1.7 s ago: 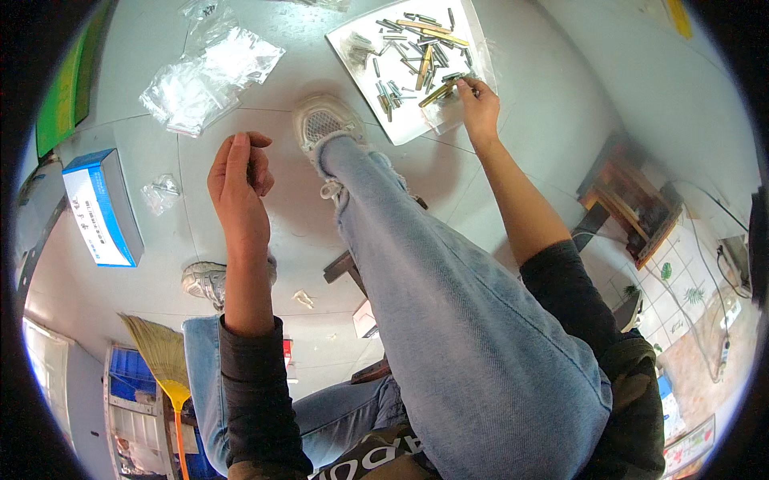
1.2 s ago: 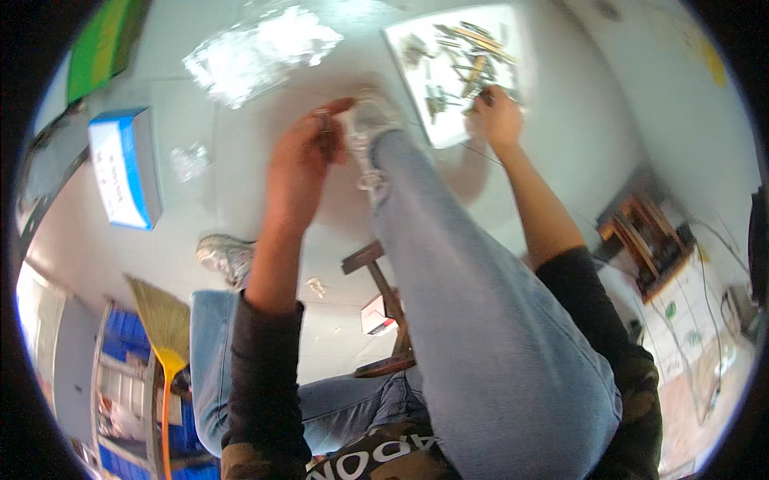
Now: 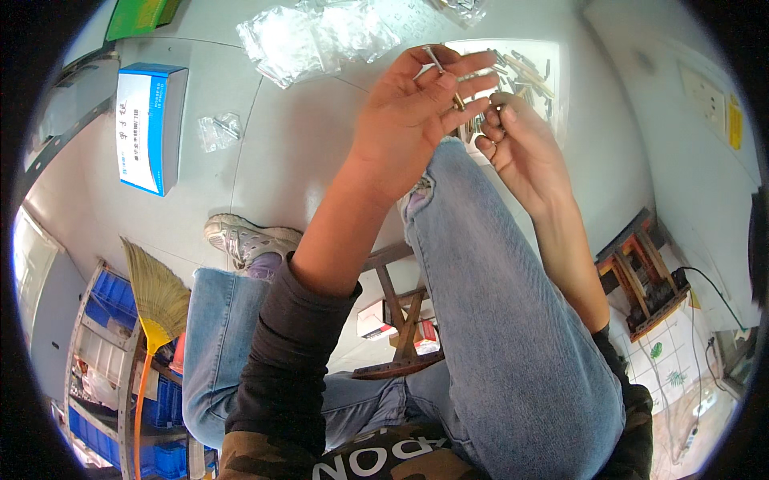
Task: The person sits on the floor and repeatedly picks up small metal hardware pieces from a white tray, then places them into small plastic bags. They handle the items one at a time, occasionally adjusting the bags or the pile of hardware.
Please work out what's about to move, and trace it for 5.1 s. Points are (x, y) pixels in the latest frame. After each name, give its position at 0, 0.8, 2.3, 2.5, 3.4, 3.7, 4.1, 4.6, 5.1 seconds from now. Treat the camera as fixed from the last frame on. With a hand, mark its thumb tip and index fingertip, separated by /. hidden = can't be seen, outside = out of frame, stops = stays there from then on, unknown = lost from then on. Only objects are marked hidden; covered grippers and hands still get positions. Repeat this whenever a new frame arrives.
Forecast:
clear zip bag of small metal parts: hidden hidden (522, 142) (522, 142) hidden hidden hidden hidden (377, 350)
bunch of metal threaded sleeves and bolts: (445, 77) hidden (394, 114) (318, 160) outside (365, 466) (352, 431) (365, 412) (351, 430)
left hand: (453, 75)/(458, 60) (420, 73)/(431, 72) (399, 120)/(412, 103) (332, 176)/(338, 165) outside (401, 478)/(368, 457) (376, 443)/(366, 422) (380, 421)/(381, 404) (373, 440)/(362, 423)
right hand: (508, 109)/(489, 96) (548, 115)/(523, 102) (580, 135)/(580, 129) (566, 115)/(573, 104) outside (361, 456)/(365, 452) (359, 449)/(367, 441) (364, 437)/(359, 426) (367, 432)/(375, 429)

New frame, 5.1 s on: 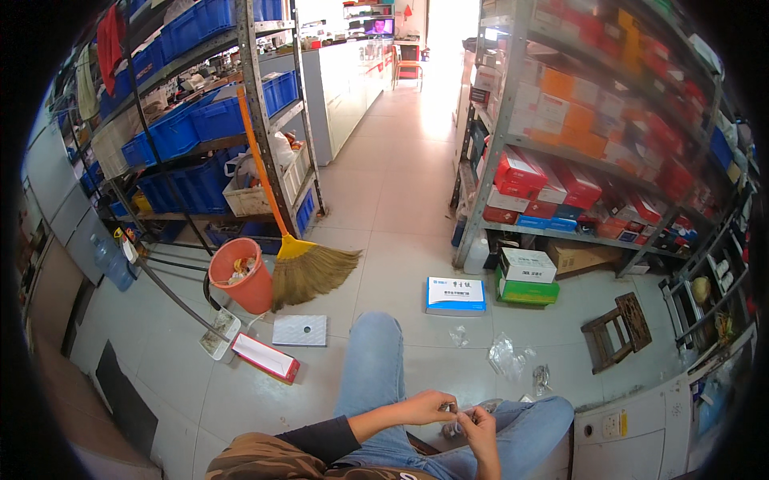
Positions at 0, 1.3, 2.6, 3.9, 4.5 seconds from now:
clear zip bag of small metal parts: (461, 416) (459, 411) (467, 405) (489, 409) (486, 412)
left hand: (456, 419)/(451, 414) (451, 403)/(444, 401) (464, 395)/(462, 403) (475, 412)/(473, 411) (475, 415)/(477, 414)
right hand: (459, 413)/(461, 417) (467, 415)/(467, 423) (480, 411)/(478, 393) (489, 418)/(489, 410) (484, 418)/(484, 409)

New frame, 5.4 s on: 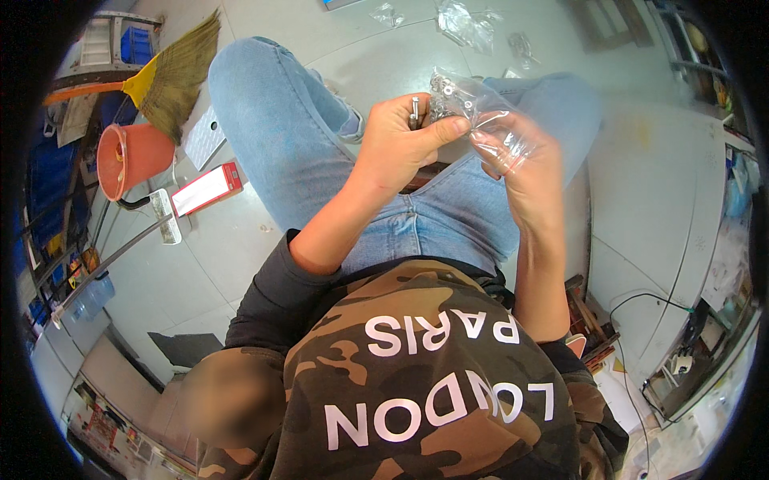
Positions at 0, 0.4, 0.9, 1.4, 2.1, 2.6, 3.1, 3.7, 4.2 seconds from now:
clear zip bag of small metal parts: (473, 113) (476, 112) (513, 95) (634, 120) (534, 145) hidden hidden hidden hidden
bunch of metal threaded sleeves and bolts: (415, 113) (412, 111) (458, 79) (475, 21) (417, 54) (485, 79) (442, 101) (448, 113) (406, 84)
left hand: (464, 120)/(451, 128) (453, 117)/(441, 122) (485, 79)/(475, 95) outside/(503, 23) (415, 33)/(427, 41) (482, 41)/(521, 45) (444, 58)/(485, 67) (479, 114)/(489, 101) (458, 87)/(455, 79)
right hand: (473, 137)/(473, 125) (479, 131)/(479, 124) (547, 123)/(540, 113) (638, 134)/(632, 134) (550, 161)/(546, 161) (567, 112)/(556, 107) (503, 111)/(493, 106) (517, 108)/(489, 111) (527, 106)/(487, 87)

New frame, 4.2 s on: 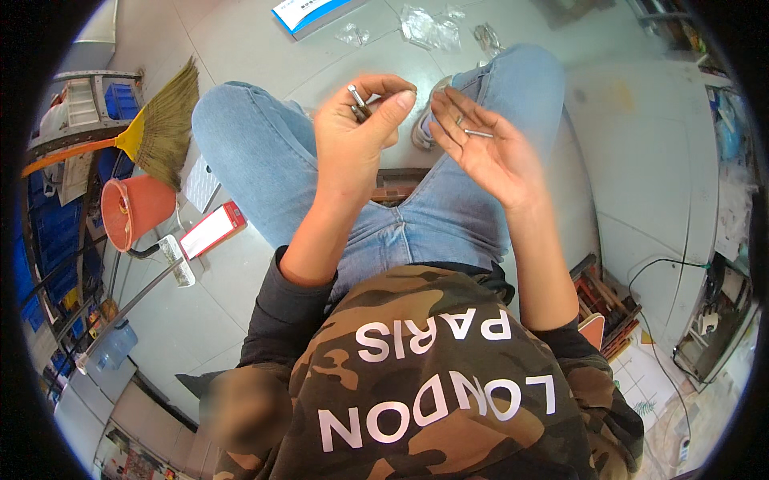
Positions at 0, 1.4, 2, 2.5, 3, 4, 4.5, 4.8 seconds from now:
bunch of metal threaded sleeves and bolts: (359, 103) (386, 116) (398, 134) (393, 130) (394, 132) (394, 104) (397, 105) (401, 105)
long silver screw: (479, 133) hidden hidden hidden hidden hidden hidden (477, 150)
short silver screw: (459, 119) (447, 117) (447, 118) (448, 122) (433, 131) stops
left hand: (407, 95)/(405, 87) (435, 118)/(437, 112) (438, 121)/(435, 113) (427, 121)/(430, 107) (378, 95)/(394, 90) (424, 103)/(426, 91) (426, 105)/(431, 97) (427, 107)/(433, 99)
right hand: (486, 96)/(444, 86) (459, 114)/(452, 111) (458, 117)/(448, 117) (457, 123)/(441, 120) (446, 131)/(428, 130) (435, 136)/(438, 124) (434, 141)/(441, 130) (433, 142)/(439, 132)

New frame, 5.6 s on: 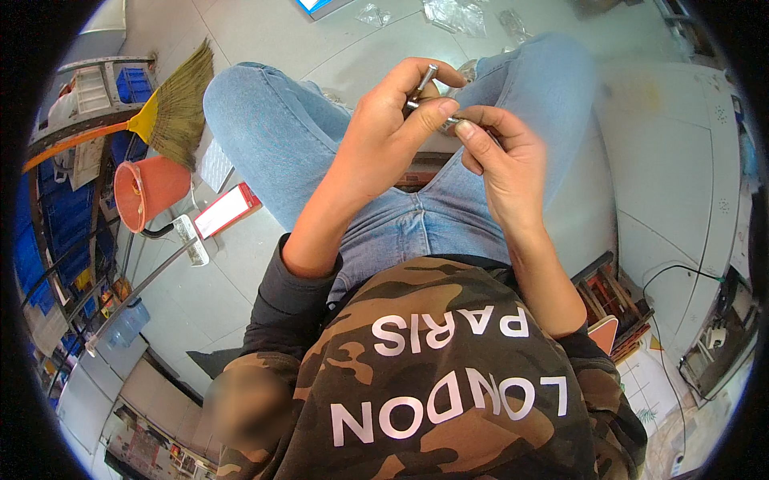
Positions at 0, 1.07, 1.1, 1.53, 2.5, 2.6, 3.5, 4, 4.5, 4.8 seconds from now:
bunch of metal threaded sleeves and bolts: (423, 90) (427, 92) (427, 92) (432, 91) (427, 90) (424, 90) (431, 92) (436, 92) stops
long silver screw: hidden hidden hidden hidden (505, 139) (505, 139) (489, 147) (481, 152) stops
short silver screw: (454, 120) (464, 110) (464, 110) (468, 111) (466, 108) (466, 108) (469, 113) stops
left hand: (452, 104)/(455, 84) (454, 105)/(452, 91) (454, 105)/(454, 92) (454, 108)/(460, 96) (451, 102)/(452, 96) (451, 101)/(449, 97) (456, 106)/(456, 100) (459, 108)/(453, 109) (460, 110)/(458, 107) (465, 110)/(461, 109)
right hand: (460, 125)/(456, 116) (473, 115)/(466, 109) (474, 115)/(465, 108) (483, 111)/(462, 112) (466, 116)/(468, 110) (465, 115)/(468, 109) (486, 107)/(466, 122) (490, 108)/(466, 120) stops

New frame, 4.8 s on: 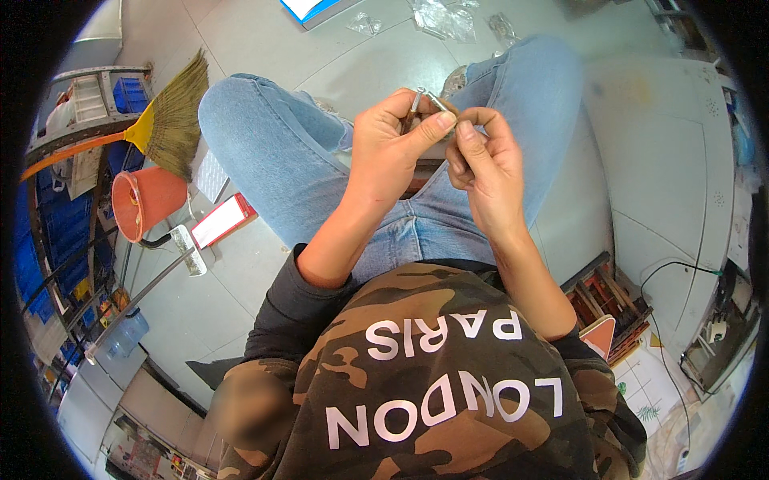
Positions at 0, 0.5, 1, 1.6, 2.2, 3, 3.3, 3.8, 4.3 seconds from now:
bunch of metal threaded sleeves and bolts: (425, 102) (421, 96) (407, 84) (403, 65) (428, 96) (430, 106) (440, 110) (438, 106) (447, 108)
long silver screw: (465, 161) (478, 161) (467, 134) (486, 102) (503, 85) (482, 108) (485, 113) (490, 115) (491, 118)
short silver screw: (456, 123) (454, 121) (432, 107) hidden hidden hidden hidden hidden hidden
left hand: (451, 116)/(447, 115) (443, 103)/(442, 107) (417, 86)/(434, 87) (417, 74)/(431, 68) (450, 110)/(452, 95) (443, 118)/(451, 105) (438, 120)/(448, 103) (437, 116)/(447, 99) (446, 119)/(455, 100)
right hand: (475, 117)/(452, 123) (481, 118)/(460, 121) (468, 122)/(451, 98) (490, 97)/(469, 76) (522, 87)/(517, 62) (502, 108)/(504, 96) (501, 105)/(492, 110) (503, 108)/(497, 118) (498, 119)/(505, 123)

